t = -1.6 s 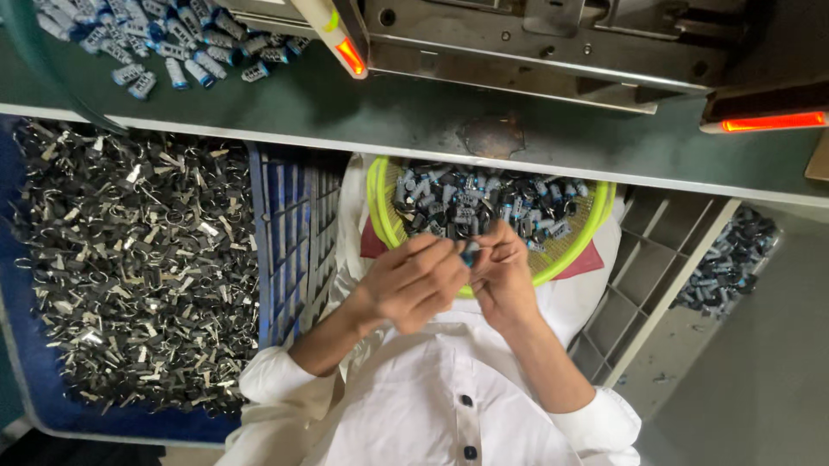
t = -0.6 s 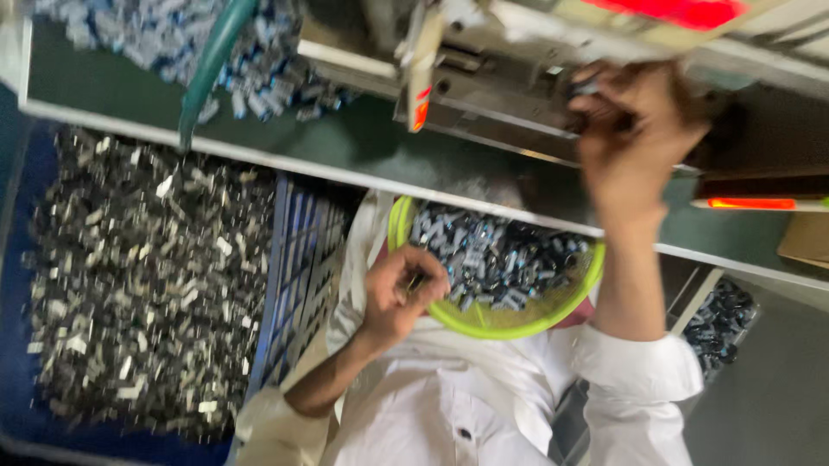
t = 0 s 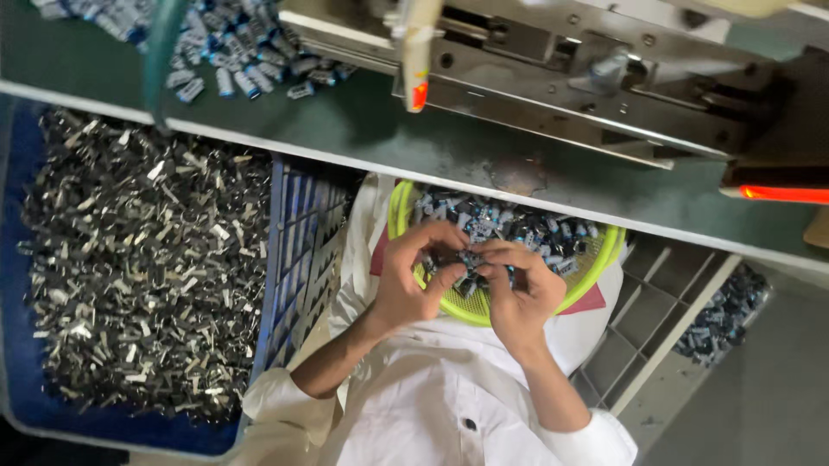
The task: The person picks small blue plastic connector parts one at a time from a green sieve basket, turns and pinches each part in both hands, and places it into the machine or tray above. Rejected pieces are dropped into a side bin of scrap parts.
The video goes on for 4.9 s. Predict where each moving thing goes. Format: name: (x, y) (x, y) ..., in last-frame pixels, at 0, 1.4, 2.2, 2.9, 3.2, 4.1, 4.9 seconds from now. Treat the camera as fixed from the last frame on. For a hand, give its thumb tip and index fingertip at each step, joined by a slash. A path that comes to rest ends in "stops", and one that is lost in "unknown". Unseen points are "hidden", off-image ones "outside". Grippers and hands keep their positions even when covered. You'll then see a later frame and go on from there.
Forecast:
small blue-grey connector: (471, 259) (595, 56) (583, 65) (583, 65) hidden hidden hidden
small blue-grey connector: hidden hidden (504, 269) (517, 261) (563, 208) (611, 69) hidden
left hand: (466, 270)/(460, 249) (467, 202)/(462, 204) (486, 274)/(482, 253) (481, 328)/(474, 324) (455, 281)/(459, 278) (432, 277)/(437, 289) (395, 318)/(395, 303)
right hand: (492, 261)/(495, 255) (622, 48)/(626, 55) (510, 273)/(512, 259) (509, 263)/(528, 253) (565, 201)/(589, 211) (553, 216)/(552, 200) (482, 274)/(497, 263)

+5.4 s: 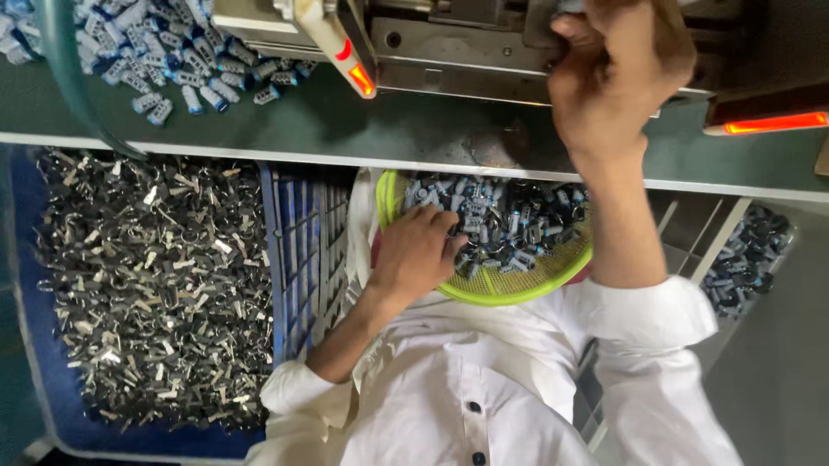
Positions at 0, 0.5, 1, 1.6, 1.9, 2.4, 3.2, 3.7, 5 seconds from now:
small blue-grey connector: (570, 6) (551, 13) (551, 13) hidden hidden hidden hidden hidden hidden
small blue-grey connector: hidden hidden (474, 257) (497, 254) (509, 229) outside (569, 17) (569, 17) hidden
small blue-grey connector: hidden hidden hidden hidden hidden hidden (465, 253) (493, 234) (544, 19)
left hand: (460, 239)/(452, 226) (483, 177)/(464, 185) (476, 265)/(473, 250) (483, 263)/(478, 247) (470, 284)/(468, 271) (418, 265)/(436, 268) (453, 258)/(447, 243) (434, 278)/(428, 276) (472, 226)/(474, 214)
right hand: (599, 25)/(595, 9) (592, 101)/(567, 84) (478, 265)/(486, 229) (500, 253)/(524, 247) (503, 234)/(516, 226) (577, 2)/outside (486, 248)/(488, 247) (486, 242)/(504, 231) (548, 226)/(549, 227)

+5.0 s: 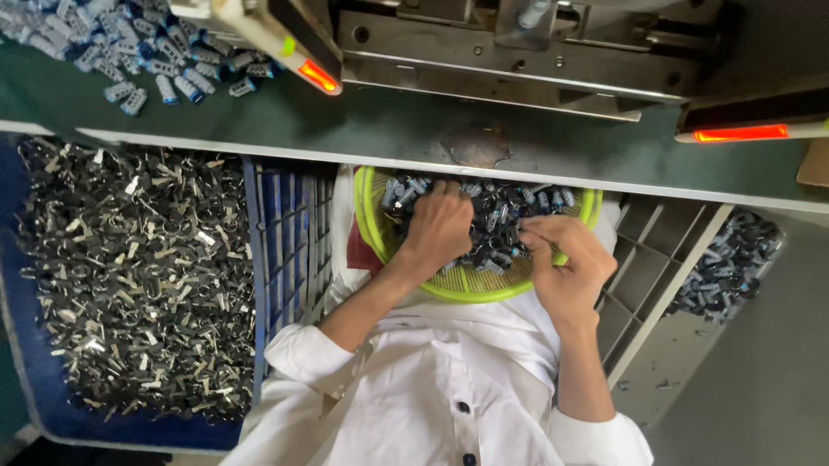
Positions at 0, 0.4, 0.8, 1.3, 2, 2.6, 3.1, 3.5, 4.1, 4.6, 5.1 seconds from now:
small blue-grey connector: hidden hidden (497, 273) (499, 262) (565, 134) (547, 12) (547, 12) hidden hidden hidden hidden
small blue-grey connector: hidden hidden hidden hidden hidden hidden (477, 232) (493, 232) (568, 6) (544, 13) (544, 13)
bunch of black metal clips: hidden hidden (452, 262) (447, 265) (389, 233) (395, 241) (429, 246) (169, 344) hidden hidden hidden
left hand: (458, 224)/(462, 212) (464, 241)/(473, 219) (490, 282)/(490, 254) (473, 268)/(465, 258) (402, 229)/(414, 222) (409, 239)/(422, 240) (451, 244)/(448, 236) (359, 290)/(379, 275) (478, 242)/(471, 223) (461, 245)/(458, 230) (481, 261)/(478, 245)
right hand: (530, 227)/(531, 227) (490, 236)/(486, 211) (502, 276)/(511, 268) (499, 263)/(524, 257) (558, 139)/(587, 143) (527, 173)/(530, 153) (478, 238)/(493, 230) (490, 231)/(509, 218) outside/(595, 7) (498, 230)/(503, 202) (503, 247)/(528, 240)

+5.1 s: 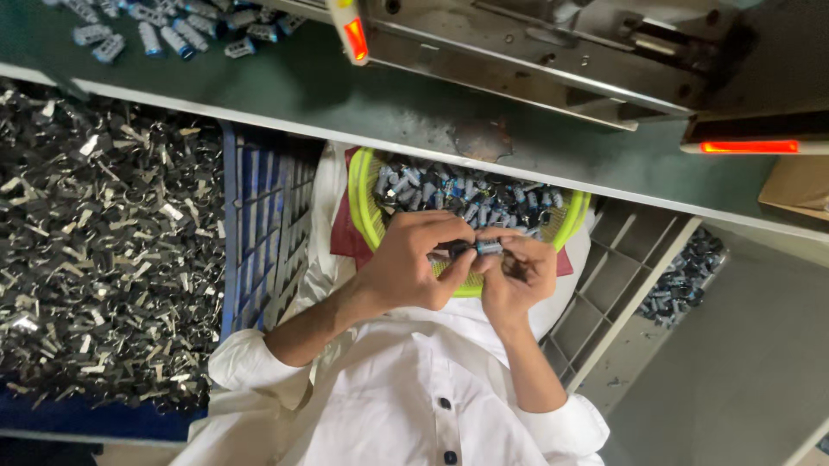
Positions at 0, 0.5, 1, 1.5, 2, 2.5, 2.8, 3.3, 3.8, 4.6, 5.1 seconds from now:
small blue-grey connector: (488, 247) (636, 112) (601, 69) (563, 23) (563, 23) hidden hidden hidden hidden hidden hidden
small blue-grey connector: hidden hidden hidden (476, 261) (513, 239) outside (569, 13) (569, 13) (569, 13) hidden hidden
small blue-grey connector: hidden hidden hidden hidden hidden hidden hidden (452, 238) (477, 242) (576, 7) (567, 13)
left hand: (471, 256)/(470, 240) (438, 257)/(436, 241) (459, 245)/(462, 236) (461, 261)/(463, 255) (446, 269)/(452, 262) (406, 227)/(413, 249) (400, 223)/(412, 233) (442, 245)/(439, 224) (425, 280)/(440, 263) (388, 238)/(397, 260) (412, 255)/(409, 244)
right hand: (487, 245)/(513, 239) (602, 97)/(631, 115) (601, 35)/(586, 43) (485, 260)/(492, 254) (505, 238)/(527, 232) (613, 19)/outside (593, 86)/(580, 82) (466, 237)/(471, 238) (475, 242)/(486, 234) (606, 25)/(590, 8) (448, 237)/(455, 205)

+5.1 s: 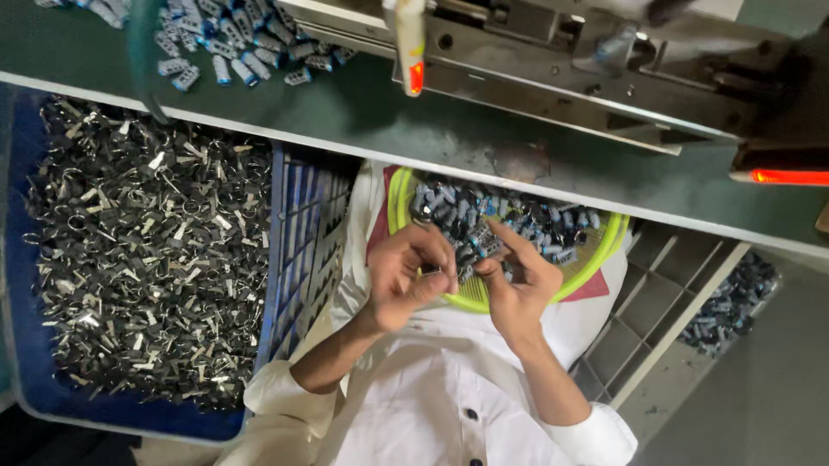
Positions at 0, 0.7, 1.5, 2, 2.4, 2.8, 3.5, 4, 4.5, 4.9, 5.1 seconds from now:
small blue-grey connector: hidden (499, 251) (551, 226) (530, 252) outside hidden hidden hidden hidden hidden hidden
small blue-grey connector: hidden hidden hidden hidden hidden hidden (507, 273) (520, 265) (647, 69) hidden hidden
left hand: (450, 272)/(446, 261) (468, 277)/(478, 256) (462, 255)/(451, 239) (477, 269)/(476, 234) (459, 262)/(455, 249) (473, 267)/(471, 259) (490, 294)/(489, 271) (462, 299)/(471, 284) (444, 249)/(439, 236) (486, 222)/(480, 205) (482, 225)/(482, 220)
right hand: (482, 255)/(490, 223) (496, 255)/(524, 250) (535, 245)/(561, 211) (539, 248)/(554, 249) outside (588, 273)/(600, 255) (507, 270)/(527, 263) (515, 266)/(538, 262) (657, 93)/(690, 87) (634, 51)/(628, 50) (630, 118)/(610, 103)

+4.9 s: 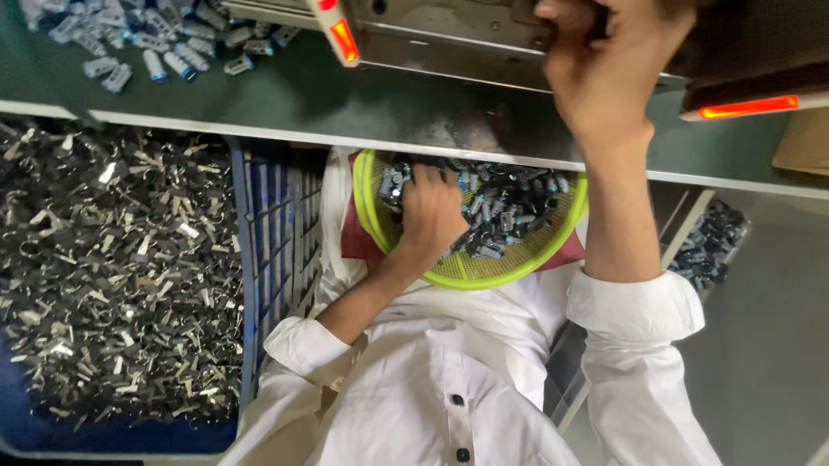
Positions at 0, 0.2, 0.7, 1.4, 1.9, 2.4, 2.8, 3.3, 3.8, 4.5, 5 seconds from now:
small blue-grey connector: hidden hidden (462, 222) (486, 228) outside outside outside hidden hidden hidden hidden
small blue-grey connector: hidden hidden hidden hidden hidden (447, 225) (464, 235) (535, 190) outside outside outside
small blue-grey connector: hidden hidden hidden hidden hidden hidden hidden hidden hidden (437, 232) (467, 234)
left hand: (457, 200)/(449, 184) (454, 204)/(453, 199) (454, 239)/(451, 233) (420, 247)/(424, 242) (411, 239)/(418, 247) (412, 242)/(413, 236) (434, 246)/(441, 236) (297, 216)/(318, 199) (407, 203)/(410, 184) (423, 227)/(430, 215) (435, 244)/(445, 235)
right hand: (574, 3)/(566, 2) (577, 72)/(554, 58) (469, 225)/(472, 211) (485, 226)/(504, 217) outside (444, 233)/(448, 209) (469, 240)/(483, 228) (566, 175)/(562, 179) outside (440, 235)/(455, 210) (474, 235)/(487, 227)

